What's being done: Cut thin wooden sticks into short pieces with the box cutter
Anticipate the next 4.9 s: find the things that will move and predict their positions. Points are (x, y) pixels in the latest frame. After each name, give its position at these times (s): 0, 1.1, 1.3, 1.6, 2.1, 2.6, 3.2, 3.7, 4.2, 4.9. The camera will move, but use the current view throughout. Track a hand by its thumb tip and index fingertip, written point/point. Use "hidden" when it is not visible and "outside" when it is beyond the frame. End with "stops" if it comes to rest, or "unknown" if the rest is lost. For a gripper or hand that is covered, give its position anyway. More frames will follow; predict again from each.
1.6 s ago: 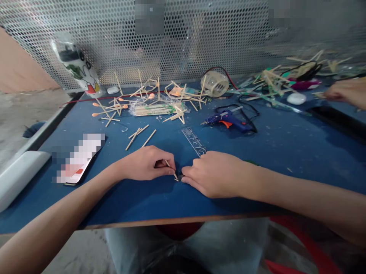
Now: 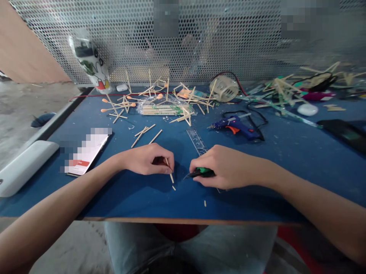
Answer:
green and black box cutter: (201, 173) (203, 210) (203, 209) (199, 196) (212, 210) (201, 172) (206, 167) (214, 175) (216, 178) (210, 169)
tiny wooden offcut: (174, 188) (174, 188) (174, 188) (174, 188) (188, 223) hidden hidden hidden hidden hidden
right hand: (196, 182)/(194, 180) (208, 219)/(210, 207) (208, 223)/(208, 208) (196, 196)/(174, 187) (211, 216)/(185, 218) (190, 182)/(192, 173) (185, 176)/(190, 176) (183, 179)/(190, 177) (183, 184)/(190, 179) (182, 177)/(190, 174)

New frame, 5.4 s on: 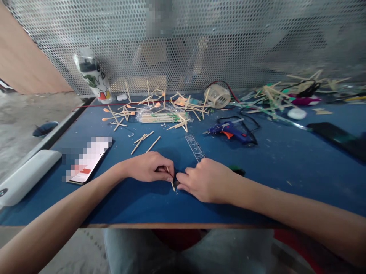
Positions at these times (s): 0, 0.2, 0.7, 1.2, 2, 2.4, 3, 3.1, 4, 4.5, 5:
green and black box cutter: (209, 177) (214, 181) (210, 176) (203, 172) (202, 171) (208, 176) (201, 172) (202, 172) (208, 177) (206, 175) (204, 175)
left hand: (173, 181)/(171, 180) (173, 181)/(171, 180) (172, 179)/(168, 178) (169, 177)/(168, 179) (171, 179)/(169, 179) (170, 179)/(170, 179) (169, 179)/(167, 178) (170, 179)/(168, 179) (165, 165)/(159, 156) unknown

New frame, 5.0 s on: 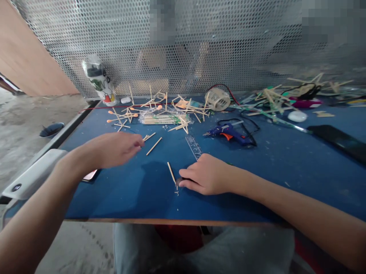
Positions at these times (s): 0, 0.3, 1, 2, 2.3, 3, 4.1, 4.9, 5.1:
green and black box cutter: (203, 175) (203, 174) (196, 175) (201, 172) (202, 173) (211, 178) (202, 172) (212, 179) (203, 171)
thin wooden stick: (172, 173) (172, 173) (170, 168) (171, 180) stops
left hand: (146, 153)/(149, 156) (171, 175)/(175, 170) (167, 166)/(168, 168) (171, 178)/(170, 180) stops

